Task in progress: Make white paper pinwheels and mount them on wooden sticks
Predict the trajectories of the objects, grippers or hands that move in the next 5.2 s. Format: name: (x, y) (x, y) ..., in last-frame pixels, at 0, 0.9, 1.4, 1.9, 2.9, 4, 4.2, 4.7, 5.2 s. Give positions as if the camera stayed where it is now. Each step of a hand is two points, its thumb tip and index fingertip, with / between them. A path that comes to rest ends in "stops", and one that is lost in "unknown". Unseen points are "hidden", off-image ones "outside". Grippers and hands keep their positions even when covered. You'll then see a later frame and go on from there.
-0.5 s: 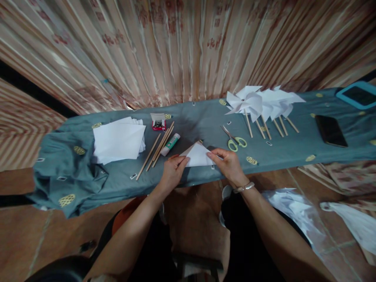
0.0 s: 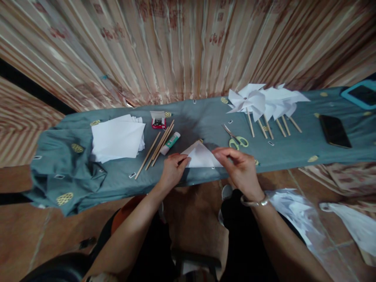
left hand: (189, 159)/(191, 162) (190, 157)/(194, 158) (189, 158)/(190, 150) (203, 184)/(206, 166) (199, 184)/(201, 165) (198, 183)/(200, 164) (199, 182)/(200, 164) (199, 182)/(200, 164) (196, 181)/(199, 164)
right hand: (215, 156)/(212, 157) (216, 149)/(216, 153) (203, 147)/(204, 151) (203, 148)/(202, 150) (203, 147)/(204, 149) (203, 146)/(203, 148) (203, 146)/(202, 146) (203, 145)/(201, 143) (204, 156)/(205, 144)

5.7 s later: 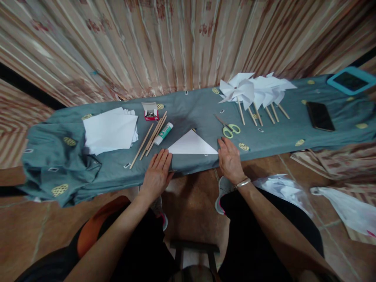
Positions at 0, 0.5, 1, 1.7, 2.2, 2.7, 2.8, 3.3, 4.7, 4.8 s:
left hand: (171, 171)/(173, 154) (177, 173)/(177, 153) (180, 173)/(183, 155) (174, 170)/(171, 152) (192, 148)/(195, 147) (179, 134)/(183, 134) (179, 134)/(184, 132) (178, 132)/(184, 129) (196, 158)/(210, 146) (194, 157)/(203, 152)
right hand: (220, 152)/(218, 140) (217, 153)/(209, 139) (193, 171)/(186, 159) (212, 164)/(203, 156) (218, 145)/(219, 129) (215, 144)/(208, 145) (213, 143)/(208, 145) (218, 136)/(210, 140) (210, 140)/(208, 132) (210, 140)/(213, 127)

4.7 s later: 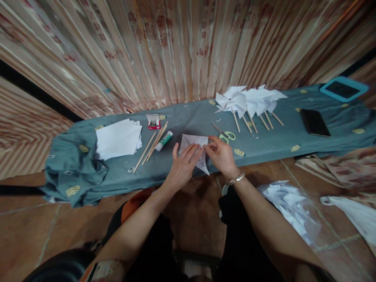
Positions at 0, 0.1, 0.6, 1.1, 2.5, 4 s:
white square paper sheet: (194, 150) (194, 151) (189, 155) (192, 154) (186, 155) (187, 151)
left hand: (192, 162)/(205, 151) (191, 161)/(200, 157) (184, 166)/(189, 165) (189, 168)/(195, 162) (177, 161)/(176, 152) (192, 174)/(191, 158)
right hand: (205, 146)/(204, 139) (206, 146)/(209, 134) (205, 161)/(191, 150) (206, 164)/(198, 155) (193, 150)/(195, 151) (190, 152)/(192, 142)

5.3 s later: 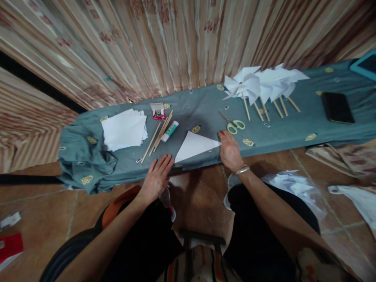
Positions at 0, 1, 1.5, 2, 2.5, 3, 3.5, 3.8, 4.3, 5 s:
white square paper sheet: (195, 146) (194, 146) (191, 138) (194, 136) (195, 133) (198, 134) (188, 125) (176, 117) (161, 110) (161, 114)
green-handled scissors: (232, 124) (232, 124) (232, 124) (232, 124) (232, 124) (232, 124) (230, 125) (233, 128) (212, 133) (203, 154)
left hand: (167, 176)/(174, 161) (177, 150)/(178, 141) (183, 144)/(184, 142) (179, 139)/(180, 138) (183, 140)/(184, 143) (184, 139)/(182, 148) (173, 132)/(174, 131) (160, 126)/(161, 127) (148, 121)/(146, 117) (148, 124)/(146, 121)
right hand: (223, 144)/(218, 133) (207, 146)/(204, 141) (211, 138)/(211, 137) (213, 132)/(209, 133) (200, 139)/(200, 139) (215, 128)/(211, 126) (231, 130)/(233, 127) (233, 132)/(236, 128) (214, 134)/(212, 132) (206, 157)/(192, 152)

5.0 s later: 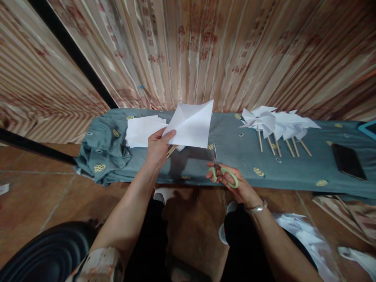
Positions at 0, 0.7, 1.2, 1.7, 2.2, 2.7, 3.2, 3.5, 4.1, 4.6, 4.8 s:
white square paper sheet: (191, 125) (201, 131) (201, 132) (199, 132) (199, 134) (199, 134) (199, 135) (198, 135) (198, 134) (202, 140) (203, 139)
left hand: (178, 131)/(175, 128) (187, 136)/(185, 133) (187, 136)/(185, 132) (187, 136)/(184, 132) (187, 135)/(185, 132) (186, 136)/(184, 132) (185, 135)/(183, 133) (186, 136)/(183, 133) (185, 135)/(184, 133) (190, 139)/(188, 136) (190, 139)/(188, 135)
right hand: (223, 173)/(208, 166) (223, 173)/(211, 164) (221, 174)/(210, 165) (221, 175)/(210, 165) (219, 175)/(209, 165) (215, 177)/(207, 167) stops

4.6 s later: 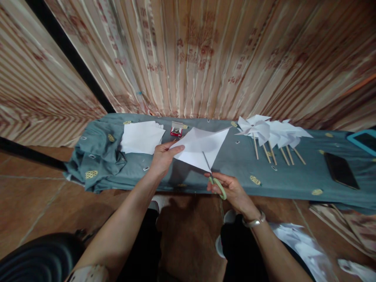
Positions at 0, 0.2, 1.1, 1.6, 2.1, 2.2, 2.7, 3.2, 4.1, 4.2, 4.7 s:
white square paper sheet: (199, 147) (199, 147) (202, 148) (203, 150) (204, 150) (204, 150) (203, 149) (205, 151) (191, 139) (192, 140) (205, 172)
green-handled scissors: (212, 177) (212, 176) (214, 176) (215, 176) (215, 177) (215, 177) (216, 177) (216, 178) (220, 185) (234, 173) (240, 166)
left hand: (187, 146)/(185, 143) (186, 146)/(185, 142) (190, 150)/(188, 146) (190, 151)/(188, 148) (191, 153)/(189, 150) (191, 153)/(189, 149) (192, 154)/(189, 150) (193, 155)/(189, 152) (181, 145)/(178, 143) (182, 148)/(179, 145) (196, 166)/(196, 162)
right hand: (210, 187)/(203, 176) (210, 186)/(204, 176) (210, 185)/(205, 178) (211, 186)/(209, 183) (211, 186)/(209, 181) (211, 186)/(208, 180) (211, 187)/(210, 179) (212, 185)/(211, 180) (219, 195)/(211, 185) (229, 180)/(223, 173) (228, 174)/(234, 157)

